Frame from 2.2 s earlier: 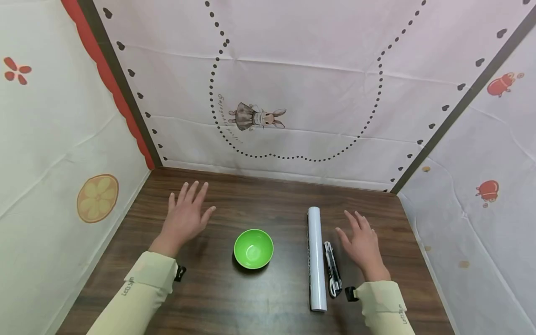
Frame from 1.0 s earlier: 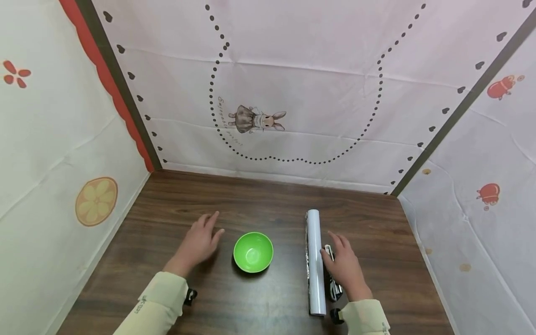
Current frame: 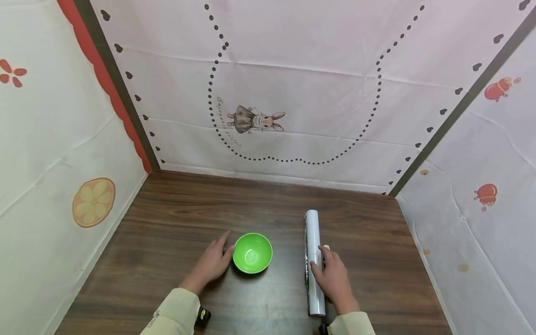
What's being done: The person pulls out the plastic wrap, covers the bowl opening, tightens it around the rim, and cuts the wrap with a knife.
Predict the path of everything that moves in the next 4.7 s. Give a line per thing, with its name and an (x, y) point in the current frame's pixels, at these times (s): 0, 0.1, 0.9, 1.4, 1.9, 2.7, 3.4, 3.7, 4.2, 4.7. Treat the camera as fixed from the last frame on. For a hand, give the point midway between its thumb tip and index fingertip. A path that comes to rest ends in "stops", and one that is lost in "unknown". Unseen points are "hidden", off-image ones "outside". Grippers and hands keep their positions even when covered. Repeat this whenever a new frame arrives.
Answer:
green bowl: (252, 253) (252, 253) (253, 252) (253, 253) (254, 254) (256, 257) (257, 262) (258, 264) (261, 266) (267, 269)
roll of plastic wrap: (314, 260) (314, 260) (313, 258) (314, 258) (309, 254) (296, 247) (285, 241) (281, 238) (278, 235) (276, 232)
left hand: (221, 237) (222, 237) (230, 241) (230, 243) (229, 246) (231, 249) (231, 254) (232, 255) (236, 257) (243, 259)
right hand: (305, 252) (304, 254) (302, 261) (304, 260) (300, 259) (292, 253) (283, 248) (280, 245) (278, 239) (276, 234)

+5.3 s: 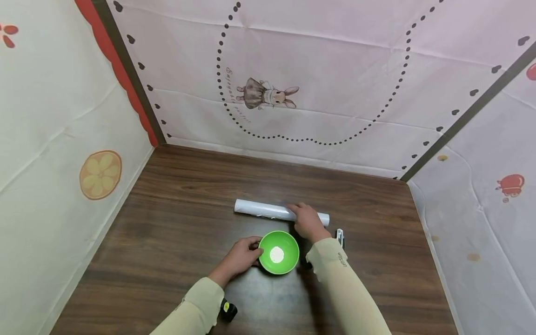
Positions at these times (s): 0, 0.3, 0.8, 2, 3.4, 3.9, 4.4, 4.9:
left hand: (255, 243) (256, 244) (256, 245) (255, 220) (254, 204) stops

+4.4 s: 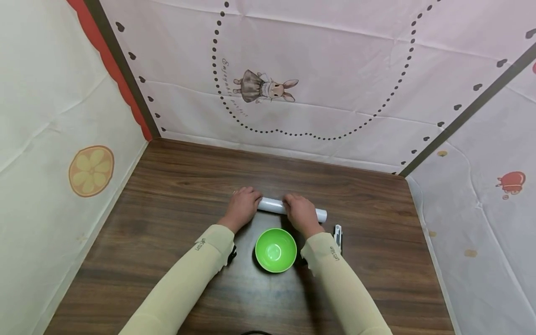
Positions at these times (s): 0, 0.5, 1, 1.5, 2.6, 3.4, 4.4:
left hand: (251, 198) (251, 197) (250, 196) (251, 195) (241, 192) stops
right hand: (273, 203) (276, 203) (288, 204) (301, 207) (303, 207) (304, 205) (306, 202)

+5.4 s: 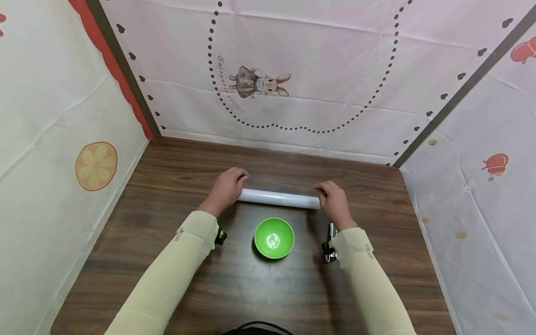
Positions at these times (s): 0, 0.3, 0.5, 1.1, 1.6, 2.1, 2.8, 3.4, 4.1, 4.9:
left hand: (238, 177) (238, 176) (238, 175) (239, 172) (240, 170) (239, 169) (238, 167) (237, 164) stops
right hand: (304, 189) (305, 188) (305, 187) (307, 184) (309, 183) (309, 182) (311, 179) (311, 178) stops

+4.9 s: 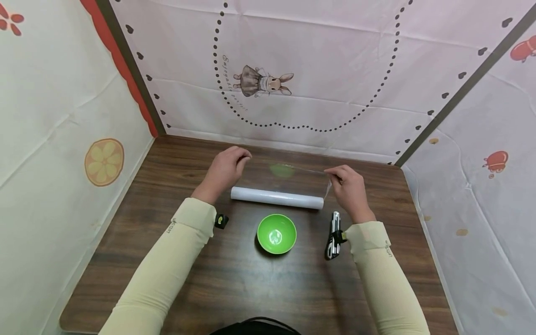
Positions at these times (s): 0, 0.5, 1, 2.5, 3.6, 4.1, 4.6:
left hand: (240, 159) (240, 162) (239, 174) (236, 205) (235, 233) (236, 237) (236, 239)
right hand: (316, 173) (316, 177) (318, 187) (320, 210) (318, 230) (317, 236) (316, 241)

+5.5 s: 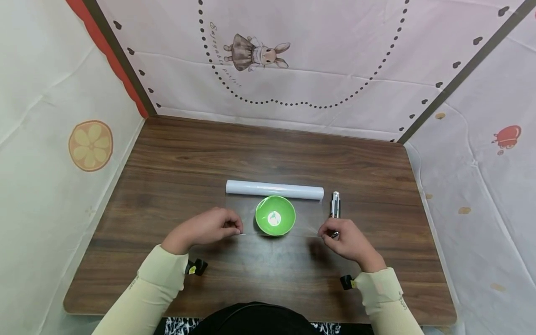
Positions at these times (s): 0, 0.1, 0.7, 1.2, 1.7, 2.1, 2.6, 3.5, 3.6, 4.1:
left hand: (230, 231) (229, 232) (228, 236) (228, 236) (227, 236) (228, 235) (229, 233) (230, 241) (234, 238) (242, 232)
right hand: (310, 235) (309, 236) (305, 239) (303, 240) (302, 241) (301, 241) (298, 240) (294, 241) (294, 241) (288, 234)

